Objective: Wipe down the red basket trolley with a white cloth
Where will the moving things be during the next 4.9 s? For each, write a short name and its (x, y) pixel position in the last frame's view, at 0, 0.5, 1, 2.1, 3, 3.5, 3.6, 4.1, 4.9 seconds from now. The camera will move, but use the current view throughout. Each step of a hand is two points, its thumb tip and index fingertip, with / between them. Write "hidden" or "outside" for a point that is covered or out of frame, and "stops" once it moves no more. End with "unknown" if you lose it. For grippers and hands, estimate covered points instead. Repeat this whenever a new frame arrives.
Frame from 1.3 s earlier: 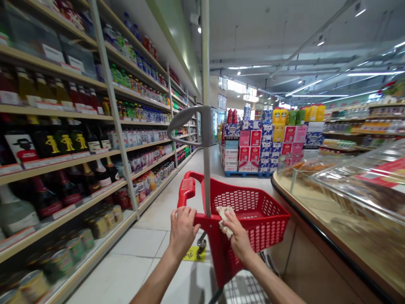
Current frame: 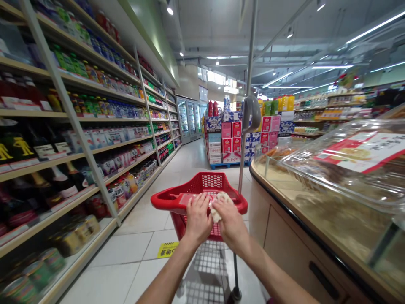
white cloth: (220, 205) (222, 205) (209, 201) (205, 199) (219, 202) (196, 200) (213, 204) (208, 201) (207, 199)
left hand: (212, 212)/(211, 198) (226, 211)/(229, 197) (207, 211)/(210, 197) (203, 211)/(208, 198) (220, 206)/(223, 197) (201, 209)/(205, 197) (216, 212)/(221, 200) (211, 211)/(217, 198) (220, 205)/(218, 193)
right hand: (225, 216)/(214, 205) (229, 197)/(228, 184) (228, 208)/(225, 194) (237, 209)/(232, 195) (240, 203)/(240, 188) (236, 208)/(235, 193) (238, 208)/(236, 193) (235, 204)/(233, 190) (242, 204)/(238, 190)

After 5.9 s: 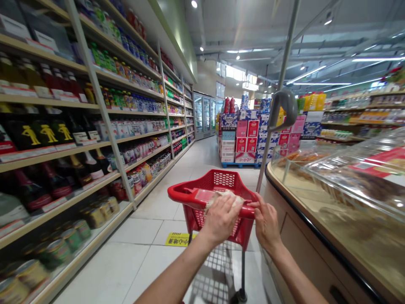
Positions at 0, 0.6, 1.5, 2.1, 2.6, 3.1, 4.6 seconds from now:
white cloth: (226, 201) (198, 193) (217, 197) (193, 190) (191, 191) (188, 189) (197, 189)
left hand: (233, 212)/(239, 201) (209, 202)/(214, 193) (223, 208)/(229, 199) (204, 197)/(207, 188) (200, 200)/(205, 190) (196, 197)/(202, 188) (204, 194)/(208, 187)
right hand: (256, 209)/(254, 193) (258, 211)/(255, 194) (256, 211)/(256, 194) (258, 210)/(257, 193) (256, 207)/(253, 191) (248, 206)/(246, 191) (251, 207)/(250, 191)

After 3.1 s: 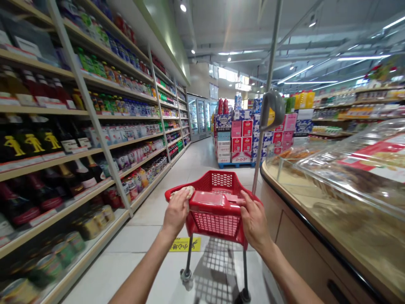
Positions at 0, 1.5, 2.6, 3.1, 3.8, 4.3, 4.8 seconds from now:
red basket trolley: (216, 213) (219, 211) (219, 213) (218, 212) (223, 214) (228, 222) (213, 223)
white cloth: (184, 193) (193, 193) (200, 194) (217, 197) (200, 199) (202, 228) (233, 225)
left hand: (192, 201)/(198, 191) (199, 198)/(204, 190) (206, 206)/(213, 196) (220, 206)/(227, 197) (206, 201)/(206, 193) (205, 233)/(211, 221) (237, 239)/(243, 226)
right hand: (244, 207)/(241, 192) (247, 208)/(245, 192) (251, 209)/(247, 194) (249, 210)/(246, 194) (262, 212)/(259, 195) (246, 218)/(237, 209) (249, 218)/(238, 214)

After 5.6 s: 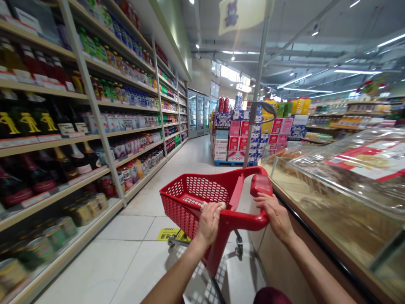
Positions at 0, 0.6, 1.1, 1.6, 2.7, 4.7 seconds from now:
red basket trolley: (209, 211) (212, 227) (215, 235) (217, 239) (218, 238) (222, 239)
white cloth: (214, 207) (211, 221) (186, 228) (189, 231) (187, 230) (222, 231)
left hand: (216, 211)/(221, 206) (212, 228)/(217, 216) (181, 239)/(190, 225) (185, 243)/(195, 228) (182, 244)/(192, 228) (219, 245)/(225, 236)
right hand: (264, 207)/(256, 212) (260, 221)/(255, 218) (260, 225)/(255, 222) (263, 234)/(256, 228) (254, 237)/(249, 230) (223, 292)/(227, 259)

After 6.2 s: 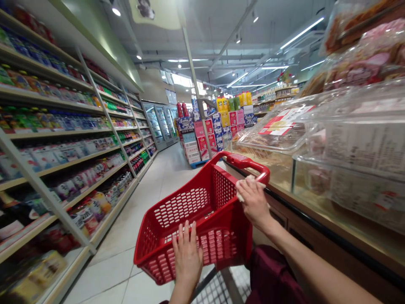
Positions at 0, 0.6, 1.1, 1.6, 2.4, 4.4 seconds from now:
red basket trolley: (199, 224) (200, 220) (199, 220) (199, 218) (197, 217) (208, 204)
white cloth: (246, 187) (237, 192) (239, 190) (254, 168) (238, 182) (245, 166)
left hand: (193, 244)/(193, 224) (190, 241)/(192, 221) (190, 240)/(193, 220) (204, 240)/(203, 217) (202, 242)/(201, 219) unknown
right hand: (243, 199)/(234, 188) (244, 194)/(234, 184) (244, 195)/(237, 186) (256, 180)/(248, 169) (242, 192)/(237, 182) (252, 185)/(246, 174)

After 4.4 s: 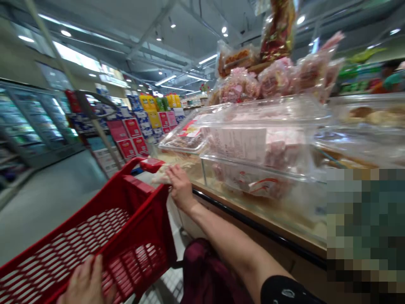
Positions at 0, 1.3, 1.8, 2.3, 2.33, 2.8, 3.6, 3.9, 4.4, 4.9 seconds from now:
red basket trolley: (108, 241) (80, 276) (80, 281) (72, 285) (73, 285) (68, 289) (68, 287) (73, 284) stops
white cloth: (163, 175) (163, 184) (161, 187) (153, 216) (153, 215) (133, 214) (164, 174) (158, 182) (163, 180) (161, 185)
right hand: (171, 193)/(164, 182) (175, 200)/(163, 191) (174, 198)/(162, 190) (170, 205)/(156, 198) (169, 210)/(154, 206) (144, 205)/(136, 206) (164, 180)/(157, 177) (156, 187)/(151, 187) (158, 187)/(153, 188) (161, 194)/(153, 190)

